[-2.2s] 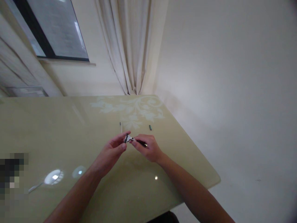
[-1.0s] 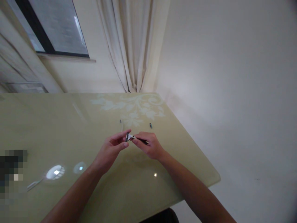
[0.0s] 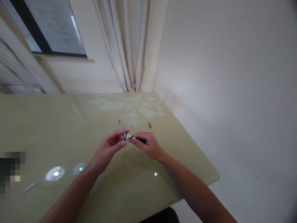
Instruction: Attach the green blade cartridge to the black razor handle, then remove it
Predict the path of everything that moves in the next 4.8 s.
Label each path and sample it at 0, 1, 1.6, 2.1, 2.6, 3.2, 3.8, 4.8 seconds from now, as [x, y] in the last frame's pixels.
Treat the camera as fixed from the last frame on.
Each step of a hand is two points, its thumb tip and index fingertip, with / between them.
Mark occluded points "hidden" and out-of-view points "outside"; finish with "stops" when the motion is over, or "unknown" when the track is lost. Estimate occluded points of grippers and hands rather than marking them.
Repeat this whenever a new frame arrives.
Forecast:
black and silver razor handle: [136, 139] [135, 136] [159, 119] [158, 123] [157, 124] [159, 126] stops
green blade cartridge: [150, 125] [150, 125] [150, 125] [150, 125] [150, 125] [148, 124] [132, 140] [131, 143]
white toothbrush: [121, 128] [121, 128] [121, 128] [121, 132] [124, 128] [170, 115] [150, 125] [137, 132]
left hand: [127, 142]/[127, 132] [127, 139]/[126, 131] [120, 135]/[119, 139] [123, 139]/[119, 146] [122, 136]/[119, 143] [149, 131]/[148, 123] [134, 142]/[130, 137] [131, 144]/[128, 142]
right hand: [130, 141]/[130, 143] [130, 140]/[130, 137] [160, 115]/[156, 118] [157, 120]/[157, 122] [156, 119]/[157, 121] [164, 111]/[159, 121] [143, 122]/[137, 128] [132, 140]/[135, 143]

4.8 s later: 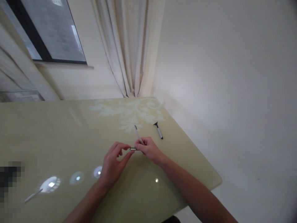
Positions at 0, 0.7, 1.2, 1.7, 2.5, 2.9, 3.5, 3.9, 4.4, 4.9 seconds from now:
green blade cartridge: [133, 149] [134, 154] [124, 144] [123, 143] [122, 143] [121, 142] [121, 143] [122, 142] [122, 142] [122, 145]
white toothbrush: [140, 138] [137, 142] [137, 141] [131, 146] [132, 148] [133, 143] [133, 146] stops
left hand: [133, 150]/[130, 148] [136, 156]/[135, 145] [128, 147]/[124, 139] [127, 147]/[123, 138] stops
right hand: [133, 146]/[136, 149] [130, 153]/[132, 154] [137, 138]/[132, 145] [135, 143]/[133, 150] [135, 145]/[132, 150] [135, 143]/[133, 149] [133, 143]/[133, 151] [132, 144]/[133, 152] [131, 145]/[133, 154] [132, 143]/[135, 152]

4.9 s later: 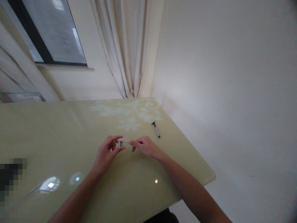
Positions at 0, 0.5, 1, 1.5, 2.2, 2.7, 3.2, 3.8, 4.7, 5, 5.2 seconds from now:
white toothbrush: [130, 143] [133, 139] [130, 142] [130, 144] [129, 144] [134, 141] [131, 143] [129, 145] [135, 139] [133, 140] [129, 144]

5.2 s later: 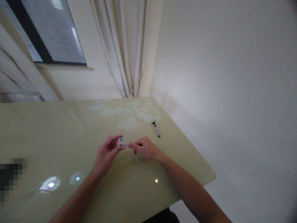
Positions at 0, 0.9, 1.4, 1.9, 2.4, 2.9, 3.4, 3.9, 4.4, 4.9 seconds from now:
white toothbrush: [129, 144] [133, 139] [131, 142] [130, 144] [133, 138] [130, 142] [133, 141] [133, 144] [132, 142] [149, 125]
right hand: [129, 143]/[136, 153] [132, 140]/[138, 151] [130, 142]/[137, 152] [130, 142]/[136, 152] [131, 140]/[138, 150] [129, 142]/[136, 151] [131, 142]/[137, 151] [131, 144]/[138, 154] [132, 143]/[139, 152] [147, 124]/[147, 133]

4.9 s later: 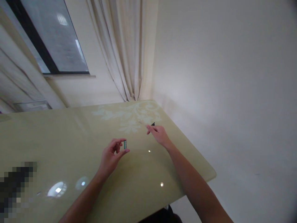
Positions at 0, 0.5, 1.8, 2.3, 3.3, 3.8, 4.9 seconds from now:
green blade cartridge: [125, 144] [144, 131] [146, 130] [146, 131] [148, 131] [148, 131] [134, 135]
white toothbrush: [148, 126] [162, 124] [163, 128] [163, 128] stops
left hand: [128, 148]/[125, 140] [145, 133]/[143, 129] [148, 133]/[146, 130] [147, 134]/[146, 130] [135, 149]/[134, 153] [127, 140]/[121, 151] [135, 137]/[136, 136]
right hand: [147, 126]/[147, 135] [161, 123]/[158, 126] [165, 129]/[163, 128] [165, 129]/[163, 128] [131, 149]/[131, 147] [132, 147]/[138, 151] [155, 131]/[153, 127]

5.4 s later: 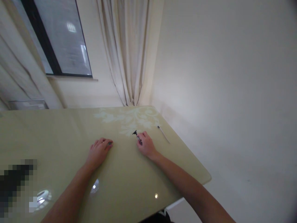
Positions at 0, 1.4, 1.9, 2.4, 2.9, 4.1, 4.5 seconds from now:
black and silver razor handle: [138, 138] [117, 139] [117, 139] stops
white toothbrush: [164, 134] [132, 137] [129, 138] [129, 139] stops
left hand: [110, 144]/[112, 142] [119, 147]/[119, 143] [119, 148]/[120, 143] [105, 143]/[105, 141] [104, 143]/[104, 141] [119, 146]/[111, 153] [116, 146]/[113, 151]
right hand: [139, 141]/[136, 137] [133, 139]/[130, 136] [128, 139]/[128, 135] [130, 145]/[130, 142] [127, 145]/[126, 142] [131, 148]/[132, 148] [130, 148]/[131, 149]

